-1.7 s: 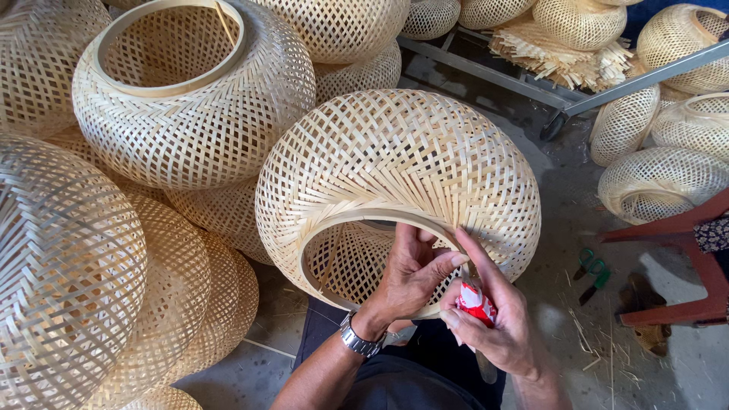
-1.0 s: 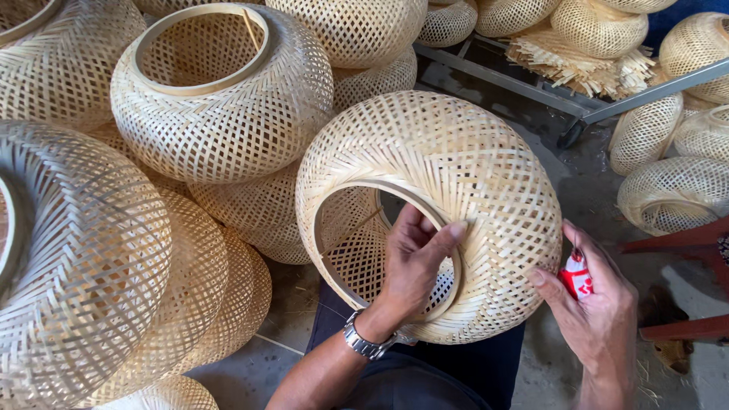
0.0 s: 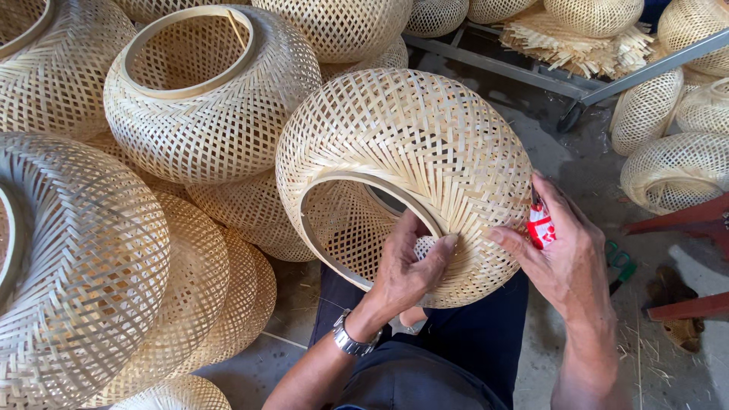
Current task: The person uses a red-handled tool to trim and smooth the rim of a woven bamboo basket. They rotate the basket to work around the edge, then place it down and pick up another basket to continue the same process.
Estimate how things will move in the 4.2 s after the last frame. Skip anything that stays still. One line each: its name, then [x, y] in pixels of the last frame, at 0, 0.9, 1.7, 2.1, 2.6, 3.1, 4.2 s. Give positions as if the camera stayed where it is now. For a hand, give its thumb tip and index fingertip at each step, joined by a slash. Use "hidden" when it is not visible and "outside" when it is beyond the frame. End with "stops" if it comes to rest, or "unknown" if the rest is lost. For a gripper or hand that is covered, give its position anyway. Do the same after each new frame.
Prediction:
round woven bamboo basket: [404, 188] [422, 183] [420, 186] [420, 190] [434, 202] [417, 178] [414, 196]
knife with red and white wrapped handle: [542, 228] [509, 241] [525, 223] [607, 154] [573, 191] [582, 201] [550, 195]
left hand: [454, 241]/[446, 212] [475, 238]/[464, 188] [470, 238]/[464, 192] [467, 241]/[462, 195] [461, 220]/[464, 209] [466, 232]/[461, 223] [417, 215]/[425, 197]
right hand: [494, 231]/[539, 173] [503, 256]/[475, 189] [516, 249]/[473, 209] [561, 186]/[555, 135] [542, 208]/[562, 152] [536, 212]/[564, 159] [502, 219]/[536, 156]

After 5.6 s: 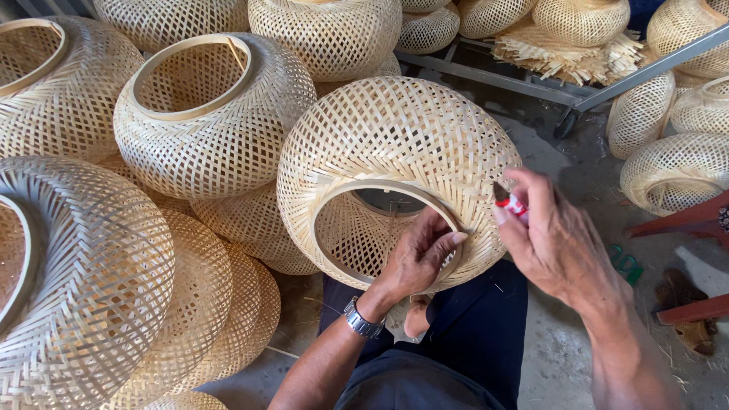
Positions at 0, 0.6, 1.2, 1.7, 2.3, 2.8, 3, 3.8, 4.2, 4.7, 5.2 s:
round woven bamboo basket: [400, 184] [397, 190] [414, 210] [415, 212] [416, 214] [416, 211] [414, 211] [413, 212] [414, 213] [415, 212] [410, 216]
knife with red and white wrapped handle: [514, 205] [501, 207] [499, 246] [526, 240] [523, 232] [502, 239] [499, 236] [504, 227] [524, 236] [543, 216] [544, 223]
left hand: [462, 238]/[463, 216] [461, 242]/[465, 219] [429, 231]/[438, 209] [444, 233]/[451, 204] [446, 236]/[452, 206] [449, 236]/[452, 208] [449, 238]/[452, 209] [448, 237]/[455, 210] [448, 237]/[456, 210] [414, 225]/[450, 214] [435, 240]/[462, 210]
right hand: [498, 212]/[514, 173] [494, 223]/[501, 164] [486, 267]/[471, 186] [513, 267]/[501, 192] [513, 259]/[485, 183] [516, 256]/[468, 195] [512, 254]/[463, 192] [533, 246]/[462, 216] [543, 259]/[519, 198] [507, 261]/[526, 169] [508, 269]/[517, 174]

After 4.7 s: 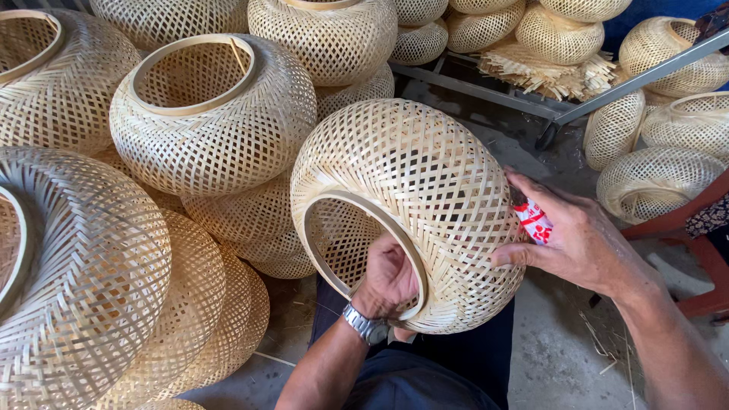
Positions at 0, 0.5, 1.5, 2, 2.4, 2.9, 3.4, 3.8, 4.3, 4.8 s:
round woven bamboo basket: [408, 215] [402, 219] [409, 218] [423, 219] [409, 176] [411, 183] [409, 191] [408, 192] [407, 176] [407, 192]
knife with red and white wrapped handle: [533, 221] [533, 227] [540, 223] [555, 232] [524, 300] [507, 319] [502, 229] [489, 229] [558, 202] [506, 213]
left hand: [407, 228]/[441, 218] [426, 243]/[453, 214] [431, 252]/[432, 226] [392, 196]/[398, 190] [403, 173]/[410, 161] [414, 179]/[419, 162] [438, 200]/[443, 184] [440, 201]/[444, 184] [445, 216]/[450, 199] [447, 222]/[455, 200]
right hand: [499, 265]/[516, 175] [499, 272]/[508, 180] [504, 265]/[517, 181] [528, 260]/[537, 199] [531, 262]/[508, 251] [496, 286]/[488, 279] [479, 224]/[495, 203] [480, 231]/[492, 206] [510, 206]/[542, 162] [497, 233]/[480, 174]

